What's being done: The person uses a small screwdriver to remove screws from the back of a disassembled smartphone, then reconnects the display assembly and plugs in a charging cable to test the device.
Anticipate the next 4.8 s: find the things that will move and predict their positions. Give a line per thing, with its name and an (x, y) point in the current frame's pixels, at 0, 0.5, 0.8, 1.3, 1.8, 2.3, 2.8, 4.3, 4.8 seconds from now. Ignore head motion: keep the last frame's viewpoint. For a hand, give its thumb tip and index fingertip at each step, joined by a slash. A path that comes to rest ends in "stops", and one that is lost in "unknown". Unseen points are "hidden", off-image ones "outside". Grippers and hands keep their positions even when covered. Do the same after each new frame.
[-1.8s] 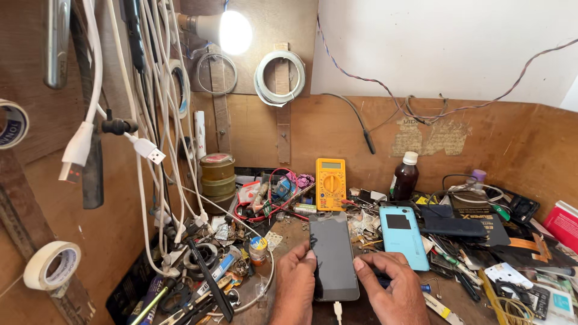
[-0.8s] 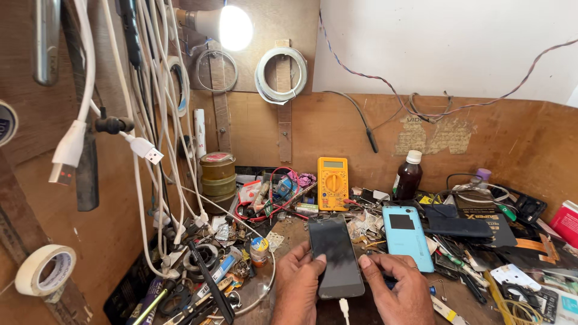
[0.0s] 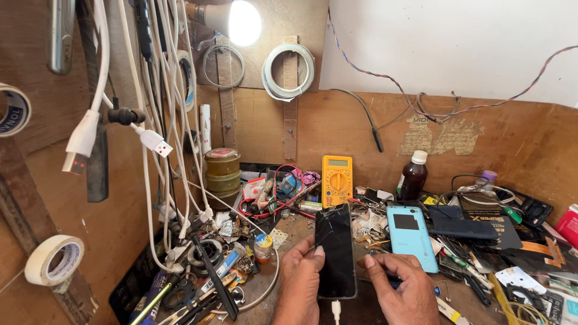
black smartphone with exposed back and attached charging cable: (335, 252) (324, 258) (330, 258) (335, 263) (338, 265) (339, 264) (339, 267) (341, 271) (343, 270)
left hand: (324, 247)/(329, 231) (307, 231)/(337, 242) (308, 235)/(344, 242) (309, 236)/(348, 248) (313, 237)/(335, 245) (315, 237)/(338, 247) (316, 238)/(336, 250) (317, 239)/(339, 247) (320, 236)/(342, 250)
right hand: (367, 259)/(372, 263) (368, 262)/(371, 261) (371, 257)/(375, 257) (369, 250)/(363, 239) (357, 256)/(352, 247) (357, 255)/(359, 230) (354, 257)/(356, 233) (352, 260)/(354, 235) (337, 261)/(353, 221)

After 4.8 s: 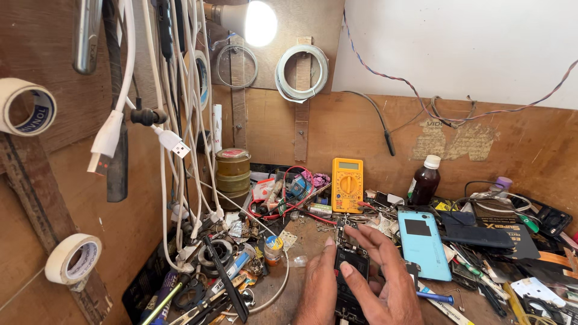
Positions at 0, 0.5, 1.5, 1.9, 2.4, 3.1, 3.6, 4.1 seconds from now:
left hand: (328, 239)/(350, 254) (328, 238)/(340, 250) (326, 243)/(361, 254) (332, 243)/(365, 260) (336, 245)/(368, 263) stops
right hand: (347, 265)/(363, 225) (348, 268)/(362, 226) (380, 247)/(379, 233) (386, 243)/(380, 237) (377, 241)/(376, 239) (396, 238)/(384, 241) stops

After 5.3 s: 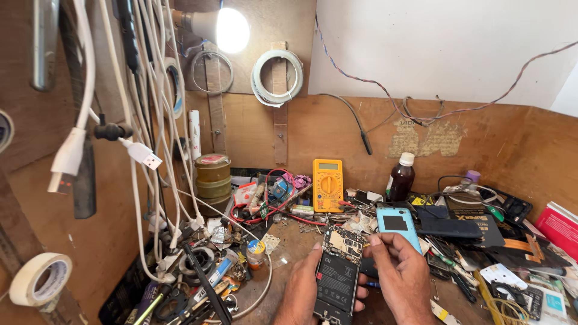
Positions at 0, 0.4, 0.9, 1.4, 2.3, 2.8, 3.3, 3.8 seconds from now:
left hand: (317, 245)/(354, 256) (312, 241)/(355, 259) (311, 241)/(352, 259) (306, 238)/(353, 261) (321, 252)/(344, 256) (321, 250)/(344, 256) (318, 248)/(347, 258) (315, 247)/(344, 259)

